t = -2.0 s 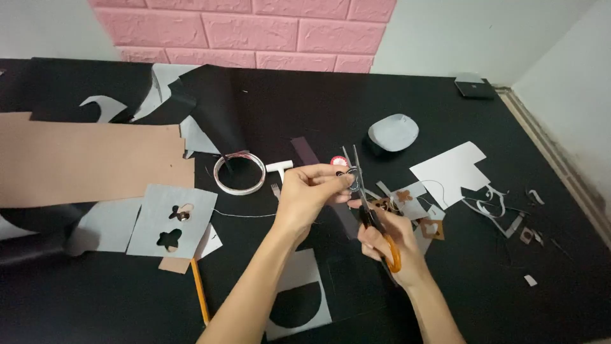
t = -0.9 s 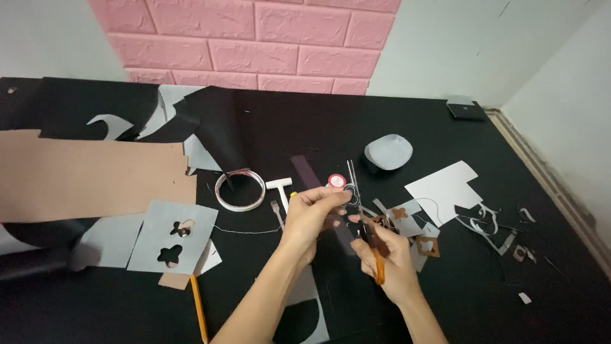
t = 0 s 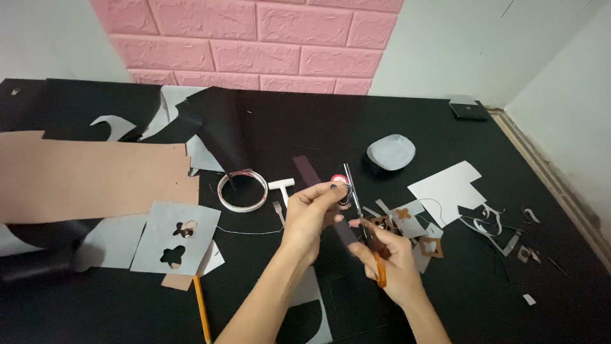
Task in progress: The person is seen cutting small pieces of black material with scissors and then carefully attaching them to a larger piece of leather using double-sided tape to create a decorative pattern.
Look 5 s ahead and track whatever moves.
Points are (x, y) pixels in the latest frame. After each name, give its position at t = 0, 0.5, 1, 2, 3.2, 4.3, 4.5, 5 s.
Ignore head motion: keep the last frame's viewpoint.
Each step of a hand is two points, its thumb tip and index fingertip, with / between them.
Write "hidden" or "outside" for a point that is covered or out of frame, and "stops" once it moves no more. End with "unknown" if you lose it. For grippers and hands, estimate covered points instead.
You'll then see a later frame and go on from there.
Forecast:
orange-handled scissors: (366, 229) (369, 228) (366, 228) (362, 229) (381, 219) (386, 262) stops
small black flower-shaped cutout: (343, 192) (349, 196) (340, 190) (336, 186) (336, 180) (379, 209) (380, 212) (378, 223)
left hand: (346, 188)/(347, 190) (354, 193)/(355, 191) (347, 190)/(345, 176) (332, 177)/(331, 171) (332, 181)/(329, 168) (372, 205)/(381, 211) (373, 206)/(378, 211) (376, 225)/(373, 214)
right hand: (353, 246)/(347, 226) (358, 245)/(352, 232) (355, 246)/(349, 224) (350, 247)/(344, 227) (360, 232)/(373, 216) (393, 222)/(385, 207) (389, 230)/(384, 213) (391, 219)/(386, 219)

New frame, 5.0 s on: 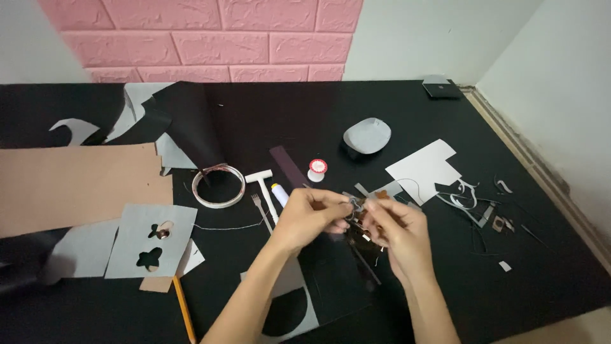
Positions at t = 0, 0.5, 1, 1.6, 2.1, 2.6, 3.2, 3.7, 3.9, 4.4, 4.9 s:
orange-handled scissors: (364, 246) (354, 231) (351, 229) (360, 225) (374, 192) (353, 218) (356, 218) (352, 222) stops
small black flower-shaped cutout: (355, 206) (333, 189) (333, 182) (325, 177) (319, 172) (330, 176) (340, 185) (335, 186) stops
left hand: (353, 209)/(350, 199) (333, 186)/(331, 185) (331, 183)/(337, 173) (323, 177)/(329, 163) (321, 176)/(318, 159) (331, 183)/(334, 177) (342, 190)/(340, 181) (336, 192)/(336, 179) stops
right hand: (368, 202)/(364, 202) (364, 243)/(352, 217) (361, 242)/(352, 206) (368, 237)/(365, 214) (374, 212)/(381, 181) (349, 233)/(338, 209) (345, 231)/(337, 218) (343, 238)/(336, 221) stops

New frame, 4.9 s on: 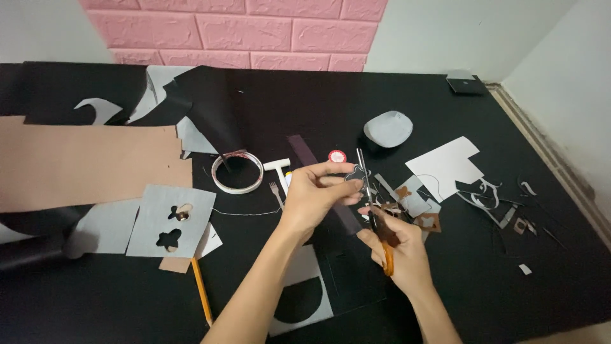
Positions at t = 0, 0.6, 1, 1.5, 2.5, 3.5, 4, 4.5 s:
small black flower-shaped cutout: (357, 177) (358, 178) (359, 177) (355, 177) (363, 185) (373, 188) stops
left hand: (359, 183)/(357, 169) (357, 179)/(357, 172) (360, 180)/(357, 171) (355, 178)/(357, 168) (360, 180)/(365, 181) (371, 184)/(369, 186) stops
right hand: (361, 234)/(356, 214) (367, 231)/(355, 213) (367, 231)/(357, 212) (362, 234)/(356, 214) (363, 232)/(361, 231) (365, 230)/(365, 235) (365, 232)/(360, 212) (364, 232)/(362, 212)

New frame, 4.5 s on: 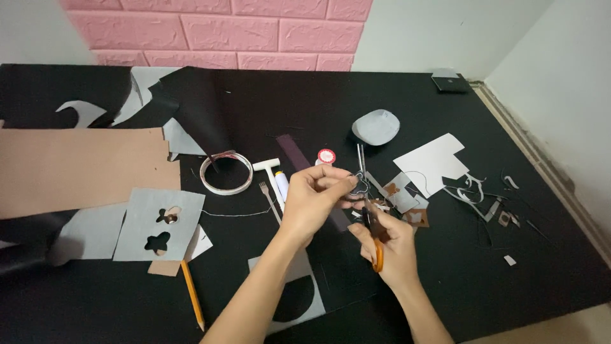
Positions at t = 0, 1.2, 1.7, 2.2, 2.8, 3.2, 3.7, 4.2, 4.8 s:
small black flower-shaped cutout: (358, 185) (340, 182) (338, 174) (338, 171) (346, 178) (348, 181) (352, 185) (357, 187) (356, 188)
left hand: (355, 179)/(355, 180) (343, 169)/(346, 166) (333, 160)/(335, 151) (340, 171)/(339, 164) (349, 178)/(348, 168) (350, 180)/(351, 171) (357, 185)/(351, 176) stops
right hand: (352, 229)/(350, 209) (348, 233)/(346, 211) (346, 234)/(344, 212) (355, 225)/(351, 208) (359, 231)/(346, 219) (372, 235)/(353, 230) (349, 228)/(356, 238) (344, 220)/(351, 239) (347, 224)/(349, 232)

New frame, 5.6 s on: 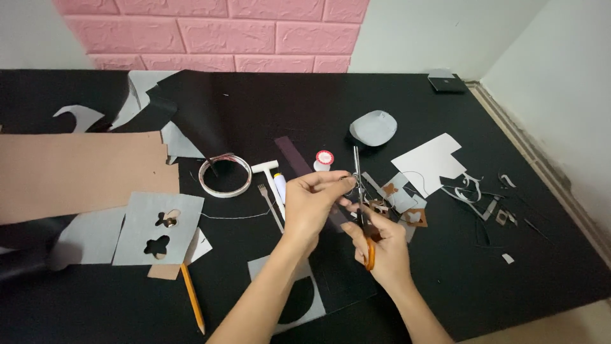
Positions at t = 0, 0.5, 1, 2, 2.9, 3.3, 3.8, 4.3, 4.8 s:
orange-handled scissors: (362, 210) (364, 213) (363, 212) (359, 212) (378, 206) (379, 196) (390, 202) (419, 196) (347, 204)
small black flower-shaped cutout: (350, 186) (348, 186) (347, 186) (339, 176) (336, 169) (342, 170) (352, 176) (376, 201) (284, 188)
left hand: (353, 180)/(352, 175) (353, 181)/(358, 174) (354, 183)/(355, 177) (340, 175)/(337, 163) (329, 169)/(330, 154) (342, 178)/(336, 163) (339, 187)/(355, 181) (367, 211)/(376, 161) (282, 185)/(282, 183)
right hand: (345, 227)/(343, 210) (351, 228)/(356, 240) (351, 228)/(345, 222) (348, 231)/(342, 213) (359, 215)/(361, 197) (353, 215)/(388, 197) (361, 203)/(388, 188) (382, 205)/(408, 187) (335, 239)/(355, 201)

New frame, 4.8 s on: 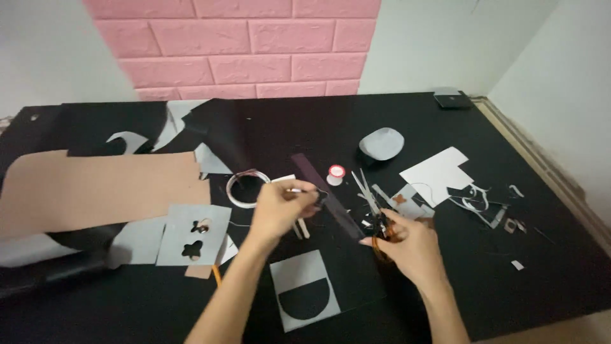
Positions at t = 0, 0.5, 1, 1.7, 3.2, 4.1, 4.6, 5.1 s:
orange-handled scissors: (377, 212) (363, 225) (376, 226) stops
small black flower-shaped cutout: (318, 197) (259, 195) (219, 190) (189, 186) (226, 195) (229, 197) (234, 197) (223, 197)
small white card with a dark blue side: (228, 249) (228, 249) (228, 249) (228, 249) (268, 192) (255, 179) (246, 187) (247, 186)
left hand: (316, 194)/(316, 192) (253, 206)/(255, 183) (212, 186)/(215, 180) (185, 185)/(190, 178) (223, 199)/(222, 186) (229, 206)/(202, 207) (231, 204)/(201, 205) (221, 201)/(196, 208)
right hand: (365, 245)/(382, 209) (369, 250)/(377, 223) (312, 220)/(310, 205) (239, 258)/(225, 237) (270, 191)/(268, 184) (259, 200)/(250, 188) (247, 205)/(239, 184) (258, 203)/(245, 184)

